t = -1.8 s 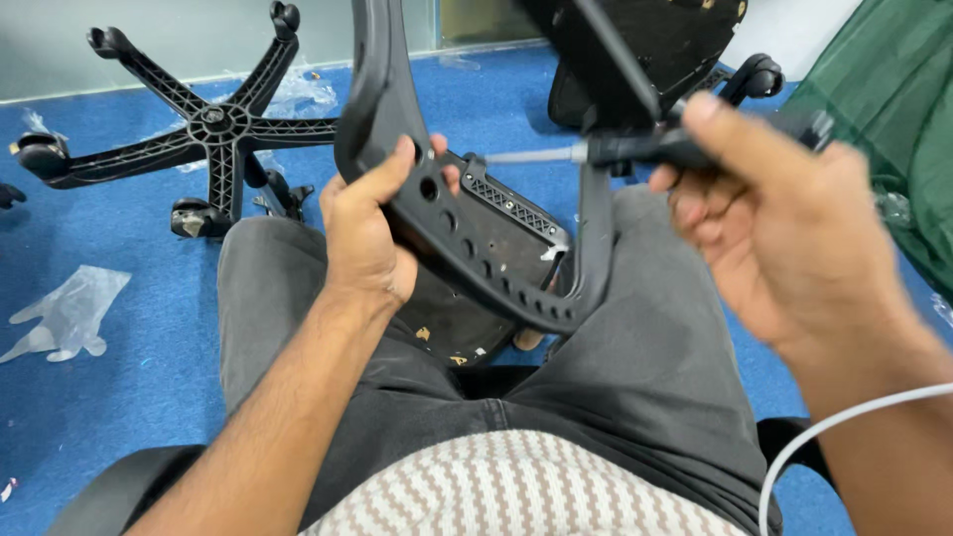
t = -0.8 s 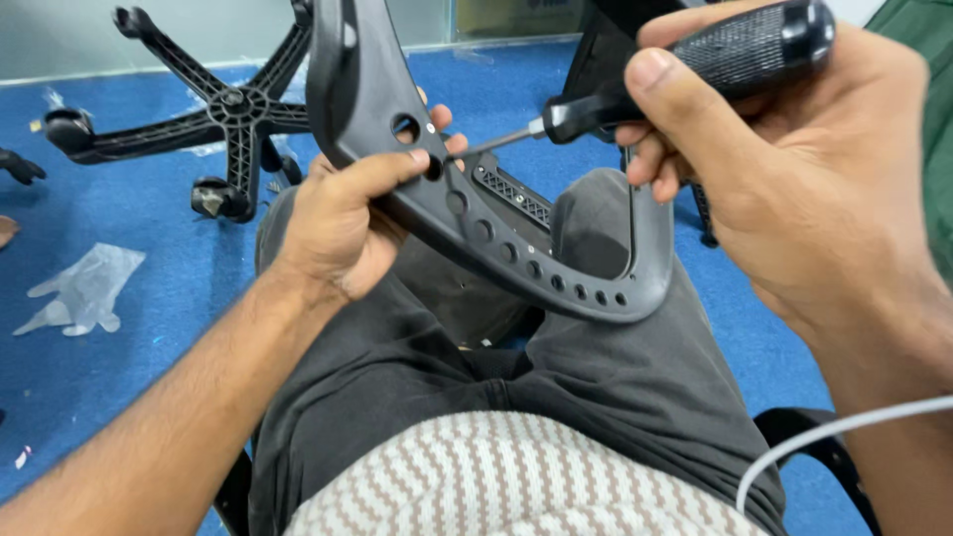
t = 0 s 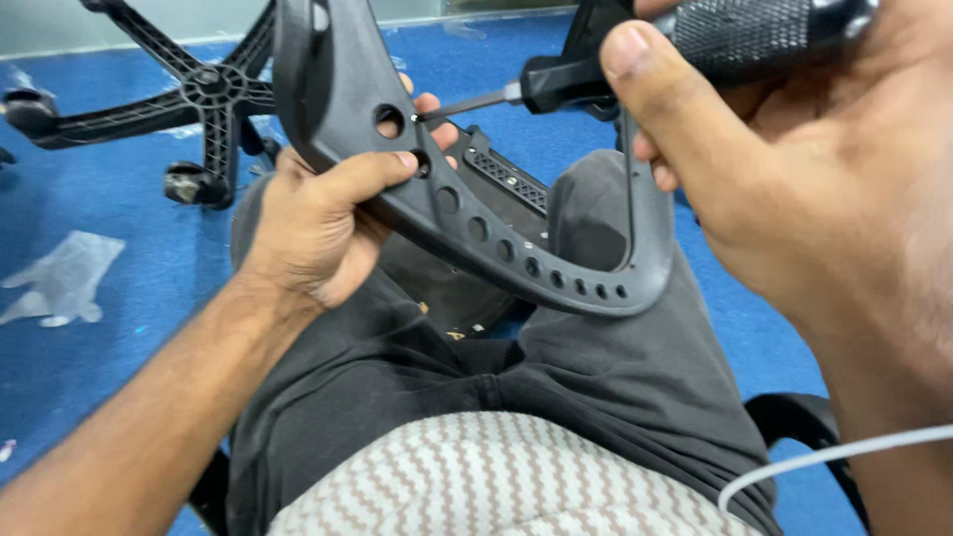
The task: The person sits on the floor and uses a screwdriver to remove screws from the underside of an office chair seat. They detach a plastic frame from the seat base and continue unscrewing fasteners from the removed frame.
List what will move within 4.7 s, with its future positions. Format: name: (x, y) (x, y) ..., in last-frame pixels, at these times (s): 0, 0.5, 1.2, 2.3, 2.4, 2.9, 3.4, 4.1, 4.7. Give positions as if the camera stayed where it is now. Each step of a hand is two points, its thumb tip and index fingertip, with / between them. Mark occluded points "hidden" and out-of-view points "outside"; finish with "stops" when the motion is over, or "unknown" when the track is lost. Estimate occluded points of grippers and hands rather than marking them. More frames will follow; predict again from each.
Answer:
black plastic armrest frame: (447, 199) (422, 214) (395, 244) (402, 244) (402, 243) (404, 244) (397, 249) stops
black-handled screwdriver: (640, 63) (545, 48) (538, 148) (519, 164) (511, 161) (523, 121) (487, 137) (488, 157) (505, 157)
left hand: (403, 168)/(407, 102) (391, 167)/(394, 118) (377, 193)/(403, 138) (383, 197)/(417, 163) (383, 197)/(417, 163) (382, 198)/(414, 162) (382, 207)/(408, 170) (379, 212)/(403, 181) (374, 214)/(397, 181)
right hand: (622, 34)/(644, 32) (552, 24)/(593, 9) (556, 154)/(592, 155) (532, 199)/(498, 145) (523, 190)/(498, 138) (517, 71)/(547, 99) (463, 155)/(459, 110) (470, 115)/(531, 134) (516, 114)/(527, 104)

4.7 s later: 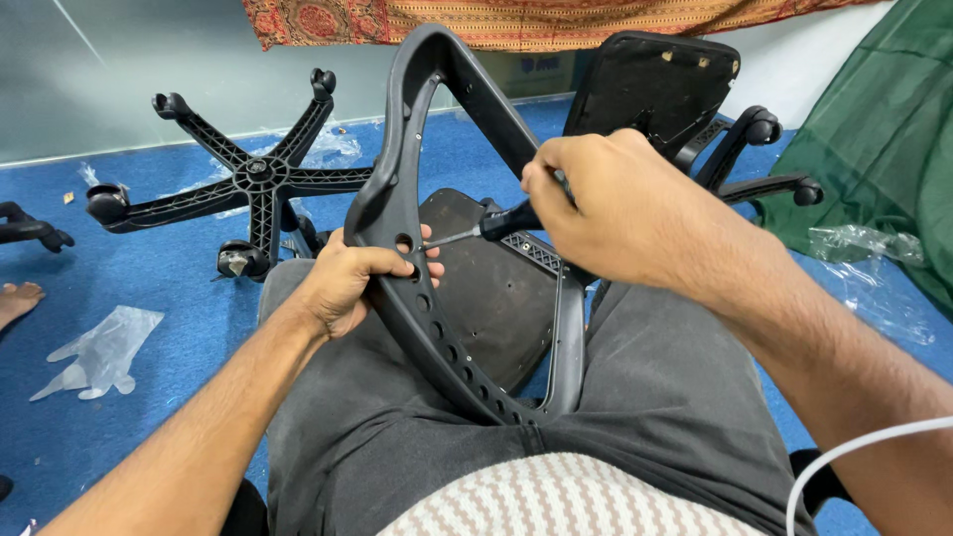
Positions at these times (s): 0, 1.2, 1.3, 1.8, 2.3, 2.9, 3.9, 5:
black plastic armrest frame: (418, 301) (424, 291) (427, 292) (423, 302) (415, 310) (393, 298) (400, 292) (402, 293)
black-handled screwdriver: (521, 217) (575, 153) (580, 140) (534, 185) (448, 194) (429, 205) (510, 67) (491, 68)
left hand: (405, 267)/(423, 238) (413, 250)/(440, 219) (413, 254)/(443, 220) (412, 263)/(436, 223) (404, 259)/(420, 232) (377, 136)/(406, 129) (386, 161)/(418, 107) (392, 165)/(424, 112)
right hand: (530, 183)/(538, 175) (570, 158)/(587, 138) (577, 142)/(595, 121) (548, 224)/(548, 174) (417, 200)/(421, 213) (383, 219)/(403, 225) (502, 55)/(547, 30) (477, 61)/(522, 20)

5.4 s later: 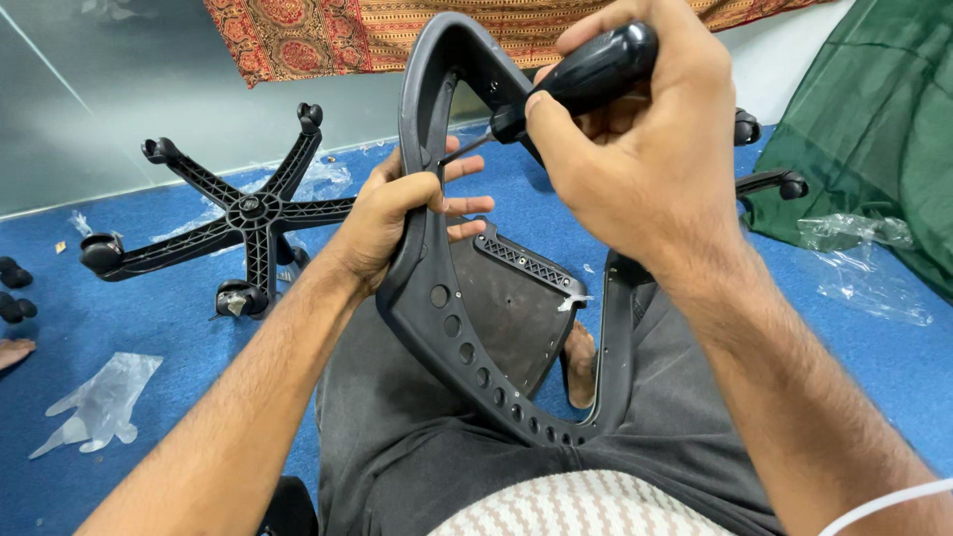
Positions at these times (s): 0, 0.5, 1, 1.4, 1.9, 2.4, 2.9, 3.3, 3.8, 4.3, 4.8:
black plastic armrest frame: (448, 325) (453, 327) (441, 334) (438, 330) (445, 329) (444, 330) (442, 336) (445, 344) (444, 349) (443, 338) (451, 344)
black-handled screwdriver: (542, 104) (525, 124) (510, 149) (514, 131) (517, 123) (563, 103) (566, 52) (548, 66) (539, 63) (557, 3) outside
left hand: (436, 191)/(455, 143) (441, 199)/(451, 161) (420, 211)/(436, 166) (417, 209)/(433, 163) (423, 209)/(440, 160) (417, 207)/(438, 160) (412, 211)/(437, 157) (413, 223)/(436, 166) (414, 230)/(435, 172) (420, 145)/(439, 142) (459, 142)/(452, 109)
right hand: (542, 88)/(575, 51) (531, 115)/(545, 104) (523, 99)/(554, 121) (530, 87)/(562, 67) (532, 82)/(538, 49) (584, 90)/(581, 66) (587, 26)/(605, 34) (566, 43)/(582, 35) (554, 10)/(561, 37) outside outside

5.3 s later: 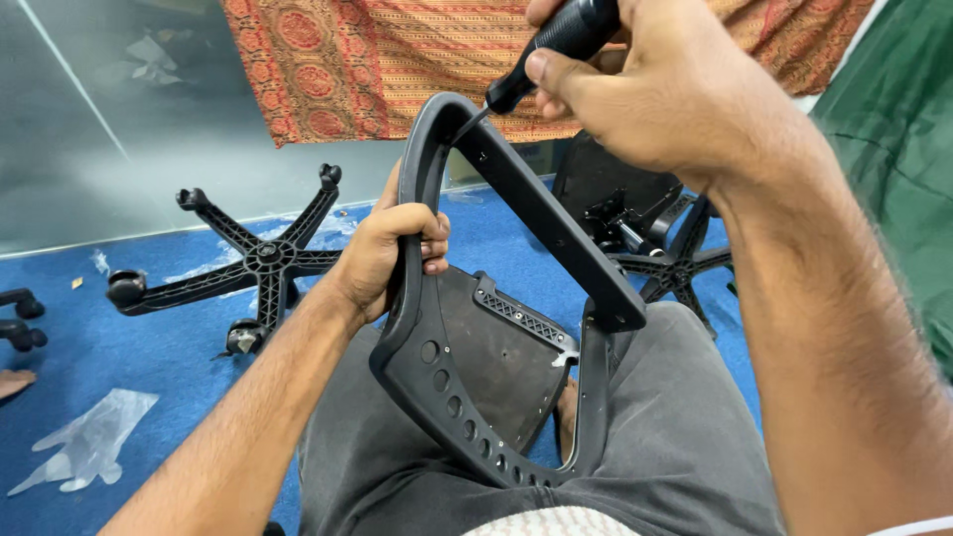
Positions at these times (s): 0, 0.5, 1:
black-handled screwdriver: (530, 69) (552, 84) (528, 135)
left hand: (434, 232)/(436, 155) (413, 243)/(420, 169) (417, 181)/(424, 157)
right hand: (529, 61)/(537, 32) (567, 45)/(593, 52) (542, 133)/(559, 115)

